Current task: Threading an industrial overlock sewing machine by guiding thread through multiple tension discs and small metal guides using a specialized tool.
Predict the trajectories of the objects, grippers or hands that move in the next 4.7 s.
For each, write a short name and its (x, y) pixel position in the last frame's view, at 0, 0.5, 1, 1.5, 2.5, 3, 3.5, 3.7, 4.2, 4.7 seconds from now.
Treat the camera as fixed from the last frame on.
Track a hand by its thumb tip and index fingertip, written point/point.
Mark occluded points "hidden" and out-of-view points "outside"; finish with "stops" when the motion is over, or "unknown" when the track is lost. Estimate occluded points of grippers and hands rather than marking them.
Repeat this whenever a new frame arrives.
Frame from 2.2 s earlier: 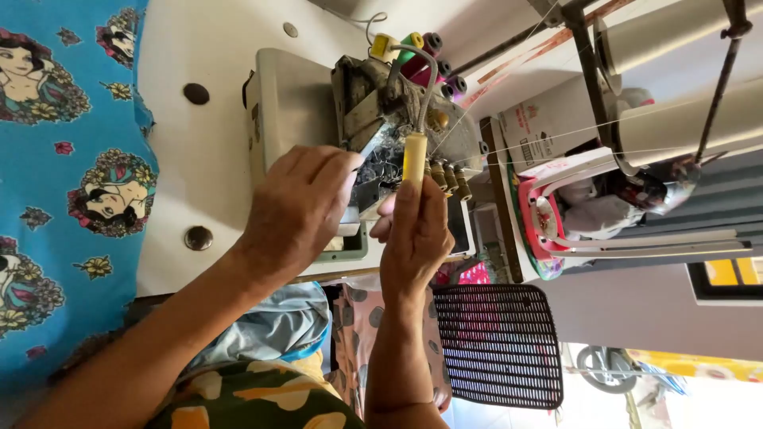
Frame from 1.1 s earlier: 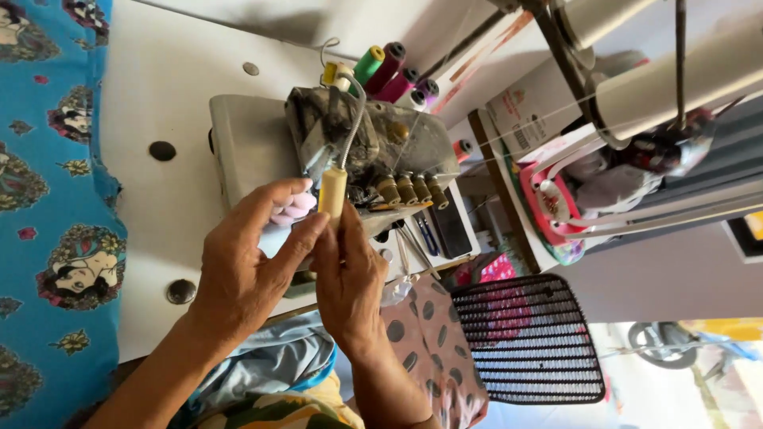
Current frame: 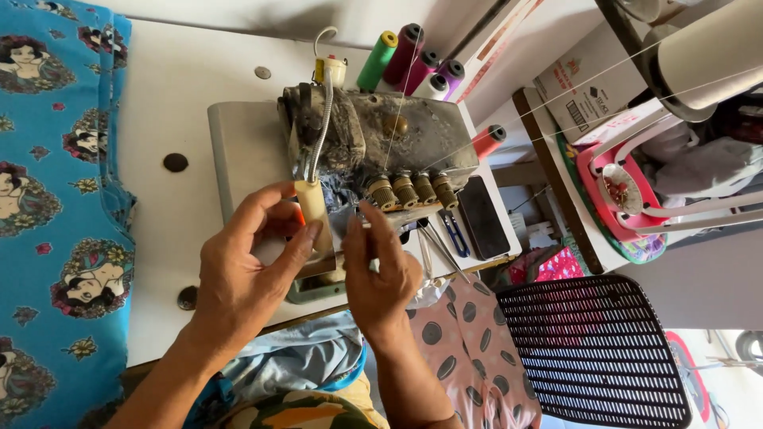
cream gooseneck lamp: (312, 207) (309, 207) (313, 212) (328, 218) (333, 205) (336, 208) (322, 207) stops
left hand: (315, 233)/(305, 191) (311, 237)/(292, 186) (316, 241)/(293, 186) (320, 237)/(296, 203) (347, 228)/(339, 218) (353, 226)/(356, 219) (339, 225)/(346, 223) (346, 219)/(350, 218) (339, 214)/(346, 216) (331, 225)/(343, 230)
right hand: (351, 227)/(361, 210) (345, 216)/(341, 216) (352, 227)/(352, 219) (361, 227)/(369, 220) (373, 231)/(375, 230) (368, 233)/(371, 231) (379, 239)/(385, 230) (369, 233)/(375, 225) stops

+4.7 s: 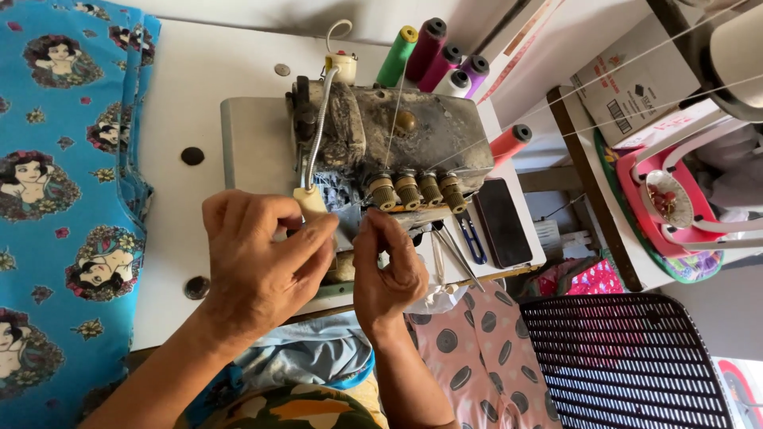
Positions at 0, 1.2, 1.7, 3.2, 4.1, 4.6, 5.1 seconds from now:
left hand: (319, 217)/(330, 222) (318, 225)/(324, 221) (340, 204)/(344, 203) (305, 212)/(309, 224) (329, 231)/(327, 237) (332, 250)/(345, 246) (335, 231)/(339, 235)
right hand: (367, 226)/(372, 217) (347, 222)/(347, 218) (354, 227)/(352, 228) (359, 227)/(355, 228) (356, 243)/(351, 248) (350, 251)/(348, 234) (381, 264)/(387, 262)

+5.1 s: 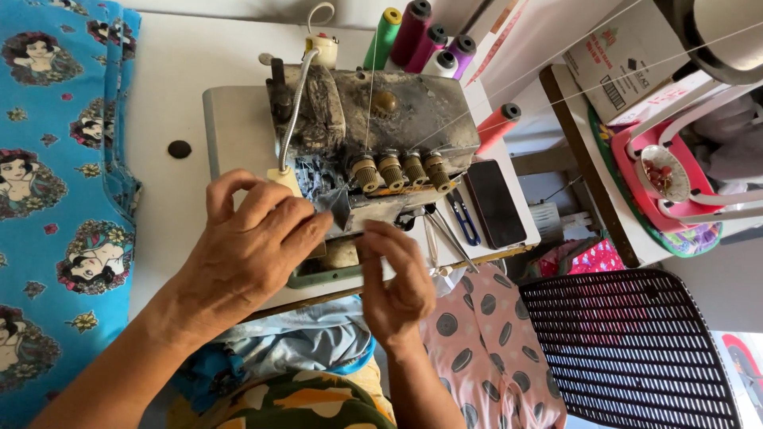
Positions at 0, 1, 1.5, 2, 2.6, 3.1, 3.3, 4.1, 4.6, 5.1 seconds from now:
cream gooseneck lamp: (285, 184) (285, 184) (259, 178) (263, 192) (279, 198) stops
white thread strand: (444, 129) (444, 137) (431, 137) (410, 143) (405, 151) (334, 156) (343, 158) (394, 153) (410, 147) (430, 141)
left hand: (314, 214)/(317, 217) (336, 252)/(334, 254) (312, 240)/(326, 246) (311, 254)/(307, 261) (322, 265)/(319, 252) (321, 265)/(314, 258) (313, 260)/(307, 260) (294, 240)/(304, 241) (304, 247)/(309, 244) (288, 225)/(284, 221)
right hand: (363, 246)/(368, 242) (359, 272)/(367, 238) (278, 284)/(285, 255) (284, 301)/(262, 287) (347, 251)/(343, 240) (334, 124)/(321, 122) (355, 107)/(344, 121) (502, 18)/(489, 33) outside outside

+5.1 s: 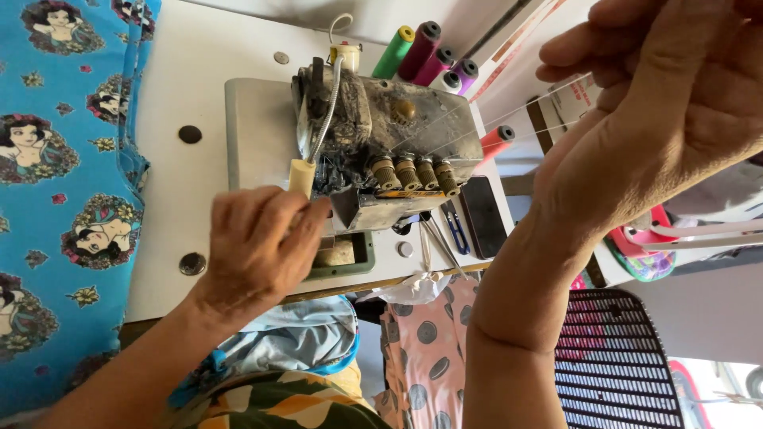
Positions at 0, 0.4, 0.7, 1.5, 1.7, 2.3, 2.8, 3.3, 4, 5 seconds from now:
white thread strand: (483, 129) (499, 133) (492, 132) (455, 133) (475, 135) (445, 153) (376, 213) (356, 241) (361, 238) (351, 193)
left hand: (319, 204)/(320, 198) (331, 186)/(354, 172) (354, 174)/(359, 177) (362, 192)/(370, 189) (359, 201)/(380, 180) (345, 192)/(361, 160) (322, 179)/(335, 183) (329, 156)/(315, 192) (350, 166)/(334, 185) (335, 176)/(340, 181)
right hand: outside/(659, 2) (689, 43)/(658, 42) (657, 26)/(642, 29) (447, 81)/(448, 83) (559, 41)/(558, 47) (623, 14)/(629, 25) (422, 267)/(415, 253) (355, 288)/(350, 287) (360, 296)/(354, 295) (358, 227)/(352, 203)

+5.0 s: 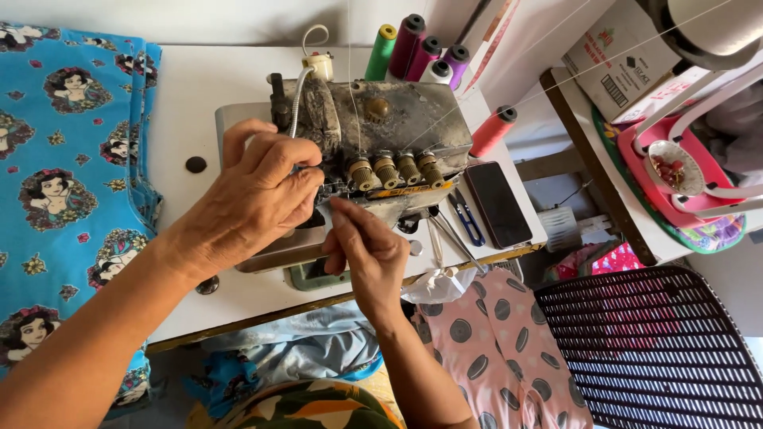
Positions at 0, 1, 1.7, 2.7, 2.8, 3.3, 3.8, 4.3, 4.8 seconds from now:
blue thread snips: (466, 219) (466, 219) (466, 219) (466, 219) (466, 219) (457, 206) (482, 206) (426, 277) (362, 250)
white thread strand: (328, 191) (321, 185) (343, 191) (344, 182) (342, 178) (328, 162) (332, 165) (340, 169) (334, 172)
left hand: (309, 176)/(311, 180) (313, 180)/(315, 171) (317, 168)/(326, 182) (325, 157)/(320, 177) (307, 145)/(319, 171) (304, 135)/(304, 156) (297, 165)/(317, 158) (288, 177)/(316, 170) (304, 170)/(313, 163)
right hand: (339, 222)/(333, 200) (330, 206)/(323, 189) (351, 230)/(343, 215) (485, 231)/(487, 228) (466, 234)/(467, 231) (462, 222)/(466, 216) (499, 222)/(489, 218) (425, 283)/(423, 282) (352, 269)/(356, 241)

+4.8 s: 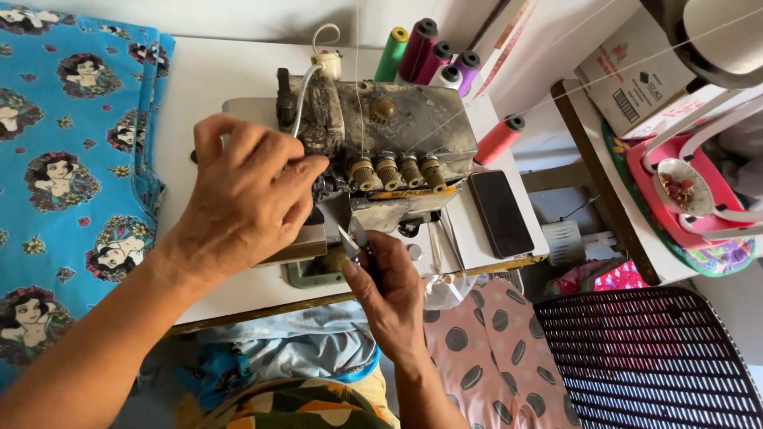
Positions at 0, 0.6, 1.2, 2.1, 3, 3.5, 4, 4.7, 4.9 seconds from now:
blue thread snips: (359, 250) (323, 258) (240, 213) (299, 232) (354, 232) (340, 228) (334, 225) (340, 230) (330, 226)
white thread strand: (335, 170) (294, 190) (266, 181) (326, 170) (342, 185) (336, 185) (332, 187) (331, 175) (331, 176)
left hand: (305, 167)/(314, 160) (257, 204)/(273, 200) (248, 176)/(244, 177) (311, 163)/(315, 165) (315, 188)/(319, 192) (310, 187)/(314, 191) (313, 195)/(311, 190) (302, 172)/(308, 181) (290, 174)/(309, 188)
right hand: (347, 269)/(354, 241) (327, 255)/(327, 238) (277, 218)/(275, 225) (312, 241)/(311, 246) (345, 242)/(330, 249) (338, 236)/(317, 238) (328, 237)/(315, 239) (336, 249)/(319, 246) (322, 247)/(313, 249)

